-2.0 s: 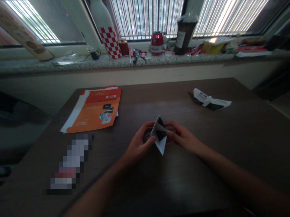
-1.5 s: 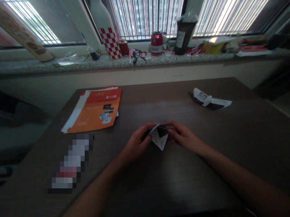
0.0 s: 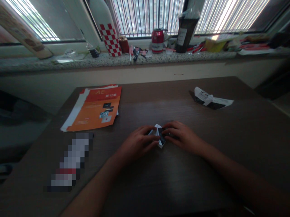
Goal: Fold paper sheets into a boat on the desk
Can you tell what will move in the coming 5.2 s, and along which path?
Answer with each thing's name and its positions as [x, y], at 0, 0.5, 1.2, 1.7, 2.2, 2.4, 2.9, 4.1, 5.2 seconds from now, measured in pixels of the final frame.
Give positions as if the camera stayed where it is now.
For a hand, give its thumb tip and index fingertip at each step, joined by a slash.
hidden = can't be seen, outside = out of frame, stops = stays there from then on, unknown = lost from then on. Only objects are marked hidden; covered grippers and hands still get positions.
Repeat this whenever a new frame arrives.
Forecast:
black-and-white folded paper: [159, 136] [159, 135] [159, 135] [159, 136] [159, 136] [160, 135] [162, 130] [161, 132] [162, 139]
left hand: [156, 143]/[161, 139] [160, 144]/[160, 138] [159, 144]/[159, 132] [157, 140]/[156, 129] [157, 140]/[159, 128] [158, 139]/[161, 126] [161, 138]/[156, 130] [154, 129]/[155, 128] [157, 133]/[156, 136]
right hand: [167, 138]/[162, 136] [164, 143]/[162, 134] [164, 142]/[159, 131] [164, 136]/[160, 128] [163, 133]/[161, 128] [164, 131]/[163, 130] [167, 129]/[167, 127] [167, 128]/[166, 130] [166, 131]/[166, 137]

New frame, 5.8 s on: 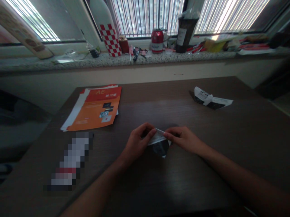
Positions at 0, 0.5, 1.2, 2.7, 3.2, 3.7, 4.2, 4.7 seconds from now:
black-and-white folded paper: [160, 143] [160, 145] [161, 135] [160, 138] [161, 143] [162, 144] [162, 145] [163, 137]
left hand: [155, 130]/[154, 134] [159, 134]/[157, 138] [154, 129]/[154, 132] [156, 129]/[154, 131] [159, 134]/[159, 136] [160, 133]/[159, 136] [157, 132]/[156, 137] [159, 133]/[160, 132]
right hand: [163, 134]/[163, 141] [164, 138]/[164, 145] [166, 130]/[164, 132] [164, 132]/[163, 137] [164, 136]/[162, 139] [164, 135]/[163, 139] [164, 136]/[162, 140] [167, 129]/[165, 132]

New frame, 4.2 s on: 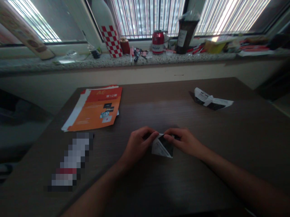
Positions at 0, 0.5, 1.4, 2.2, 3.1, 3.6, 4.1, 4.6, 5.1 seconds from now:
black-and-white folded paper: [162, 146] [164, 138] [163, 138] [160, 130] [159, 129] [159, 126] stops
left hand: [158, 133]/[157, 137] [160, 133]/[161, 132] [158, 132]/[159, 135] [148, 125]/[149, 125] [147, 131]/[148, 129] [144, 128]/[143, 129] [145, 127]/[146, 125] [145, 126]/[147, 123] [149, 134]/[157, 126]
right hand: [165, 137]/[163, 141] [168, 130]/[166, 133] [167, 131]/[164, 134] [172, 125]/[169, 124] [174, 131]/[170, 128] [175, 127]/[175, 126] [175, 125]/[173, 122] [174, 125]/[168, 121] [172, 130]/[165, 125]

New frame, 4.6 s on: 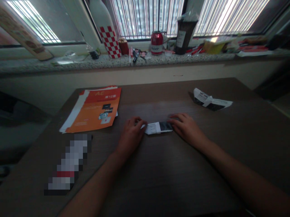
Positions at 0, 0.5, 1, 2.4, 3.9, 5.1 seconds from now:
left hand: [144, 127]/[146, 124] [148, 135]/[157, 127] [151, 137]/[158, 128] [154, 147]/[157, 131] [156, 135]/[158, 131] [154, 135]/[155, 133]
right hand: [173, 125]/[167, 122] [171, 131]/[164, 126] [162, 139]/[159, 123] [162, 145]/[158, 125] [168, 133]/[163, 130] [169, 133]/[166, 132]

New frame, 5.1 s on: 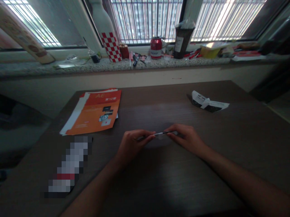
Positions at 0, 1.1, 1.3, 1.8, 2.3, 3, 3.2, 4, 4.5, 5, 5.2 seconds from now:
black-and-white folded paper: [159, 135] [160, 132] [160, 133] [159, 134] [159, 134] [161, 133] [162, 132] [161, 133] [161, 131] [161, 127] [162, 127]
left hand: [154, 136]/[155, 134] [148, 130]/[147, 130] [147, 129]/[147, 131] [148, 130]/[148, 132] [154, 139]/[160, 131] [157, 149]/[161, 134] [157, 149]/[162, 134] [156, 140]/[158, 128] [152, 134]/[155, 133] [154, 134]/[158, 130] [159, 138]/[162, 130]
right hand: [168, 135]/[165, 133] [173, 130]/[168, 130] [173, 130]/[168, 129] [169, 132]/[165, 122] [164, 146]/[158, 128] [164, 145]/[159, 127] [167, 142]/[164, 124] [168, 136]/[164, 128] [169, 131]/[168, 126] [166, 134]/[165, 128] [165, 134]/[165, 129]

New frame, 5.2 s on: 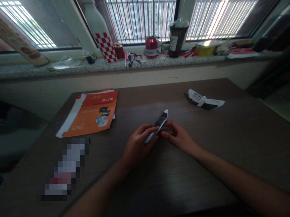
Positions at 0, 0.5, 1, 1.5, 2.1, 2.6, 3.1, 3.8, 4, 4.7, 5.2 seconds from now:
left hand: [155, 137]/[159, 129] [157, 138]/[159, 127] [157, 138]/[159, 129] [157, 138]/[160, 130] [155, 136]/[158, 130] [153, 136]/[155, 134] [151, 134]/[154, 131] [153, 138]/[156, 123] [153, 139]/[155, 122] [153, 140]/[152, 123] [155, 142]/[154, 126]
right hand: [162, 133]/[161, 128] [161, 134]/[162, 127] [161, 138]/[159, 123] [160, 139]/[159, 123] [160, 139]/[159, 123] [159, 140]/[158, 124] [158, 140]/[159, 125] [158, 141]/[158, 124] [158, 141]/[158, 124] [158, 142]/[158, 128] [159, 143]/[158, 127]

